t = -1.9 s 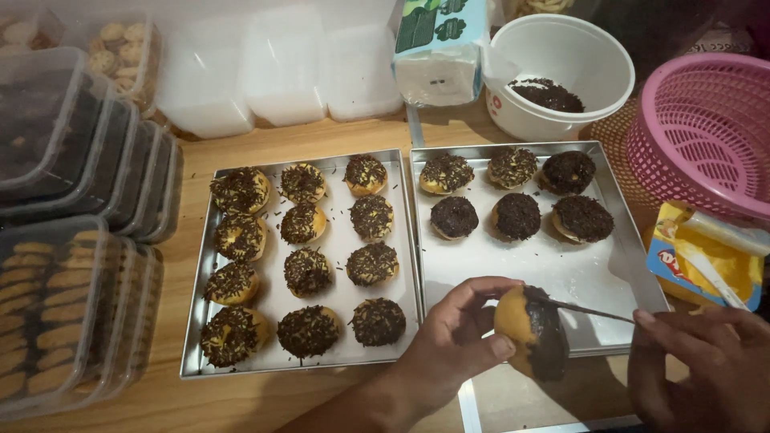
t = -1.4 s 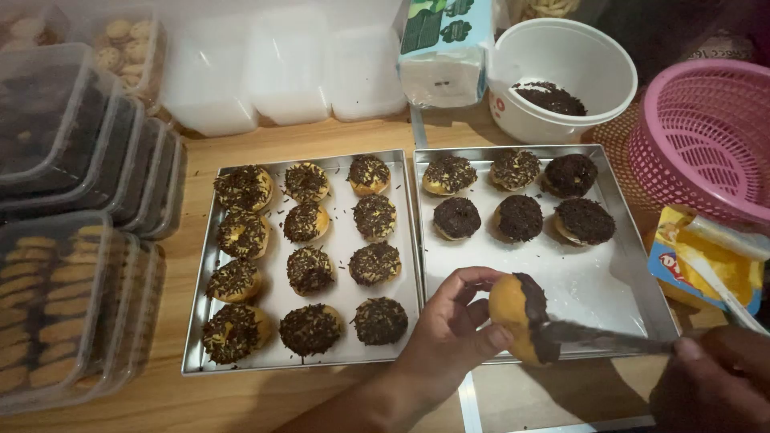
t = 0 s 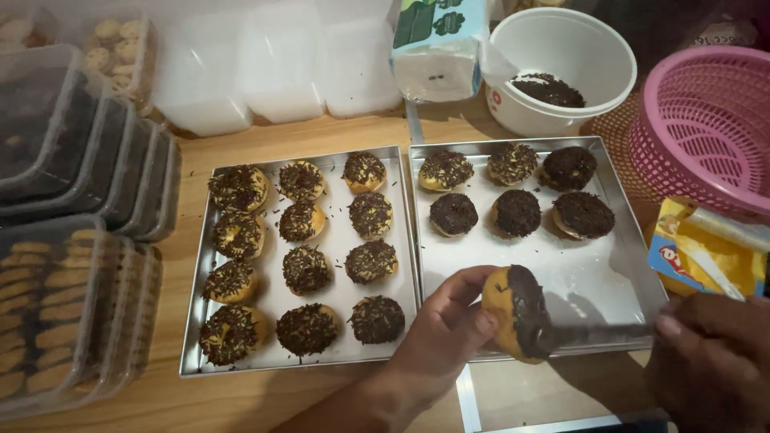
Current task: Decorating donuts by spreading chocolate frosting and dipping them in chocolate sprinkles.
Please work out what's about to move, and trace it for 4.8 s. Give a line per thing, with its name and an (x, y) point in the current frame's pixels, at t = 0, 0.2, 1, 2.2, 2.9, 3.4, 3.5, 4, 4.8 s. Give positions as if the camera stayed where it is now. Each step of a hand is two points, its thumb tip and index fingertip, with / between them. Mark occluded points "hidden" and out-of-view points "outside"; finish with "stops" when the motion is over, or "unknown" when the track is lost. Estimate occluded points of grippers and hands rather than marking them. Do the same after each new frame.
metal table knife: (608, 333) (598, 304) (602, 298) (592, 313) (606, 335) (608, 337) (622, 329) (615, 353) (601, 340)
left hand: (495, 314)/(498, 277) (491, 315)/(508, 283) (491, 317)/(515, 282) (502, 328)/(504, 288) (492, 301)/(507, 293) (479, 291)/(518, 278) (474, 290)/(518, 277) (474, 299)/(523, 273) (481, 311)/(531, 281)
right hand: (704, 338)/(678, 313) (645, 296)/(645, 309) (658, 293)/(653, 305) (639, 314)/(638, 309) (660, 348)/(662, 310) (664, 364)/(660, 311) (680, 348)/(686, 316) (668, 375)/(677, 340) (669, 335)/(681, 357)

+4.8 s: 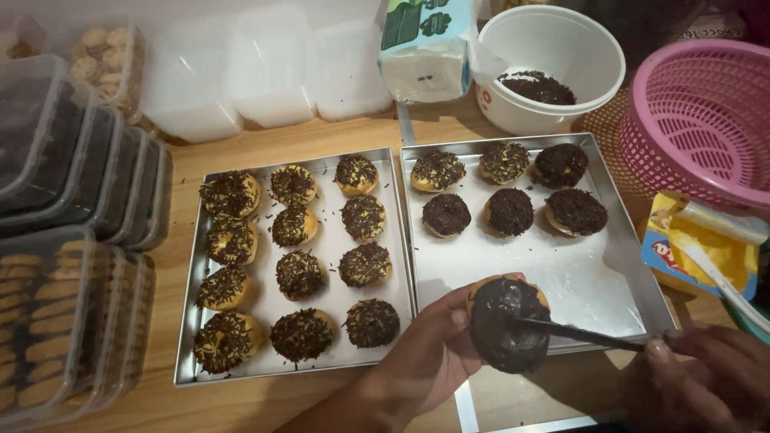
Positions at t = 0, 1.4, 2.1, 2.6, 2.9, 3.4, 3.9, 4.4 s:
chocolate-frosted donut: (509, 322) (510, 343) (489, 312) (487, 302) (487, 298) (485, 293) (504, 330) (507, 327)
metal table knife: (592, 337) (588, 319) (572, 318) (565, 325) (572, 344) (576, 318) (586, 320) (591, 323)
left hand: (470, 312)/(520, 280) (471, 318)/(524, 304) (451, 301)/(496, 275) (458, 304)/(490, 270) (464, 310)/(488, 270) (457, 298)/(473, 263) (483, 316)/(492, 285) (478, 326)/(493, 285)
right hand: (659, 331)/(670, 352) (642, 308)/(639, 311) (611, 319)/(619, 315) (604, 328)/(607, 321) (628, 334)/(618, 333) (611, 321)/(614, 325) (635, 320)/(642, 319) (626, 320)/(638, 327)

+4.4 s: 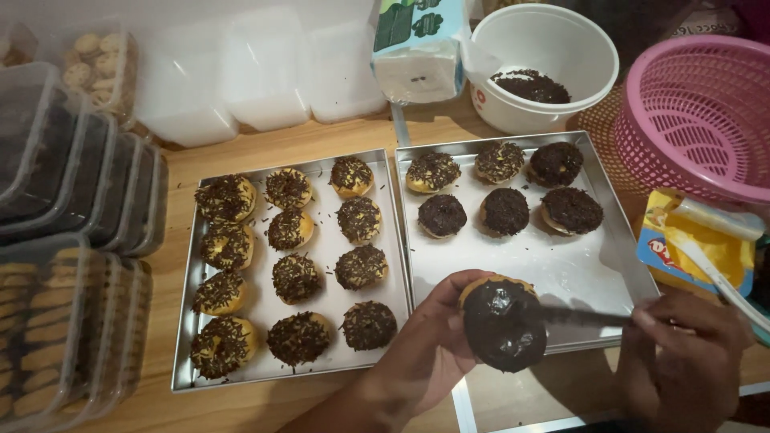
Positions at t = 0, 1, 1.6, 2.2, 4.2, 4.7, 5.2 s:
chocolate-frosted donut: (503, 324) (503, 338) (485, 313) (492, 314) hidden hidden (503, 320)
metal table knife: (587, 318) (576, 300) (575, 310) (603, 292) outside outside outside
left hand: (474, 323)/(489, 282) (480, 312)/(498, 293) (449, 307)/(483, 274) (459, 311)/(482, 273) unknown
right hand: (622, 314)/(635, 321) (619, 304)/(627, 299) (620, 310)/(626, 305) (641, 296)/(652, 301) outside outside outside

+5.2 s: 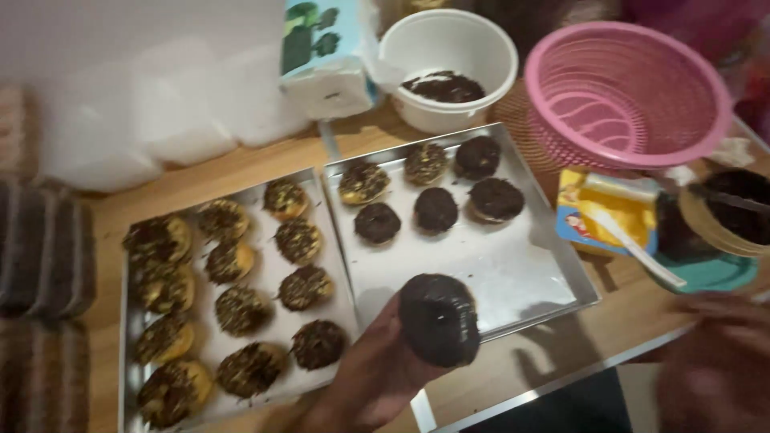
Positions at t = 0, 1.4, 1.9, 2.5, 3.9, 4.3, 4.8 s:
chocolate-frosted donut: (439, 320) (323, 295) (348, 352) (540, 347) (529, 313) (502, 377) (502, 377)
white plastic bowl of chocolate sprinkles: (446, 71) (501, 50) (514, 310) (513, 329) (511, 273) (519, 275) (511, 320)
left hand: (399, 322)/(438, 285) (291, 309)/(336, 251) (312, 375)/(346, 252) (532, 378)/(551, 311) (495, 341)/(514, 299) (402, 319)/(367, 321) (377, 340)/(360, 377)
right hand: (696, 378)/(726, 328) (537, 138)/(558, 156) outside/(574, 371) outside/(582, 387) (592, 364)/(583, 347) (617, 377)/(589, 348) (621, 423)/(578, 362)

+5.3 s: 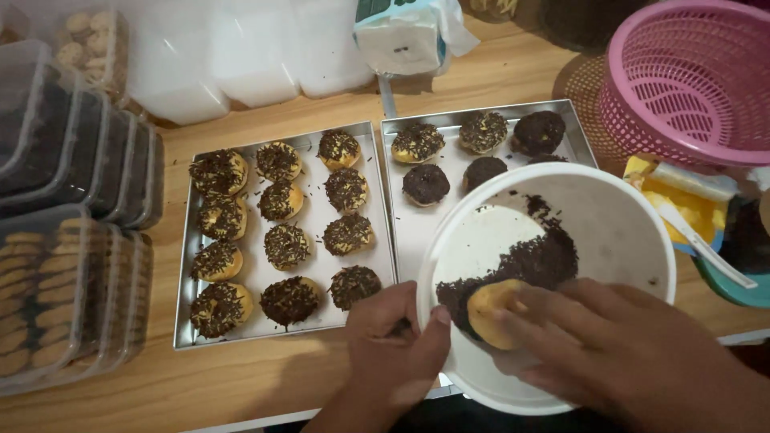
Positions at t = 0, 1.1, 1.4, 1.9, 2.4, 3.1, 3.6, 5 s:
chocolate-frosted donut: (502, 313) (549, 272) (550, 285) (455, 329) (458, 314) (451, 296) (465, 300) (572, 263)
white plastic bowl of chocolate sprinkles: (545, 289) (547, 285) (539, 286) (553, 288) (557, 288) (553, 281) (544, 275) (538, 269)
left hand: (441, 308)/(420, 343) (455, 300)/(421, 336) (451, 297)/(418, 337) (460, 301)/(428, 342) (467, 304)/(432, 345) (466, 300)/(432, 340) (465, 302)/(437, 343) (456, 291)/(431, 330)
right hand: (532, 378)/(497, 317) (631, 246)/(546, 236) (608, 301)/(562, 228) (545, 358)/(485, 321) (521, 353)/(464, 302) (508, 330)/(476, 314) (547, 341)/(490, 319) (599, 234)/(536, 236)

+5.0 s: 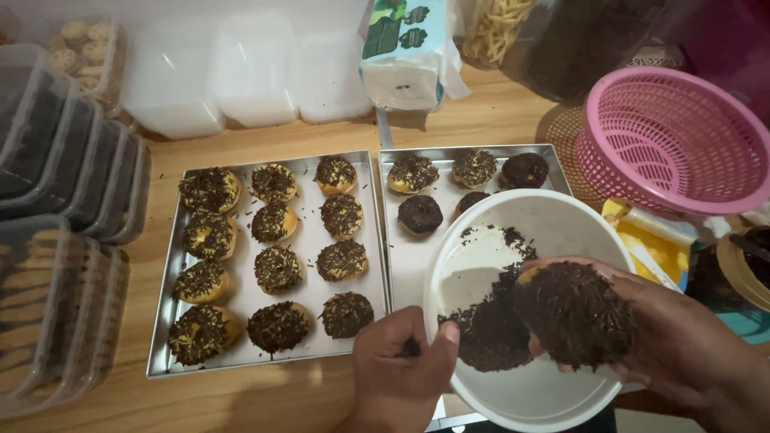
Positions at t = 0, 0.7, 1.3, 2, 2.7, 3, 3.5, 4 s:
chocolate-frosted donut: (574, 313) (489, 343) (529, 354) (595, 261) (515, 301) (501, 312) (503, 311) (655, 249)
white plastic bowl of chocolate sprinkles: (529, 310) (534, 314) (530, 306) (526, 302) (510, 297) (506, 292) (501, 282) (472, 275)
left hand: (451, 329)/(425, 369) (459, 341)/(426, 380) (451, 336)/(415, 377) (442, 325)/(409, 365) (433, 319)/(405, 363) (433, 323)/(405, 368) (428, 320)/(400, 362) (397, 311)/(378, 357)
right hand: (586, 280)/(526, 277) (477, 334)/(473, 339) (520, 370)/(534, 370) (596, 209)/(546, 240) (542, 313)/(519, 257) (519, 350)/(514, 287) (519, 353)/(515, 282) (672, 219)/(600, 219)

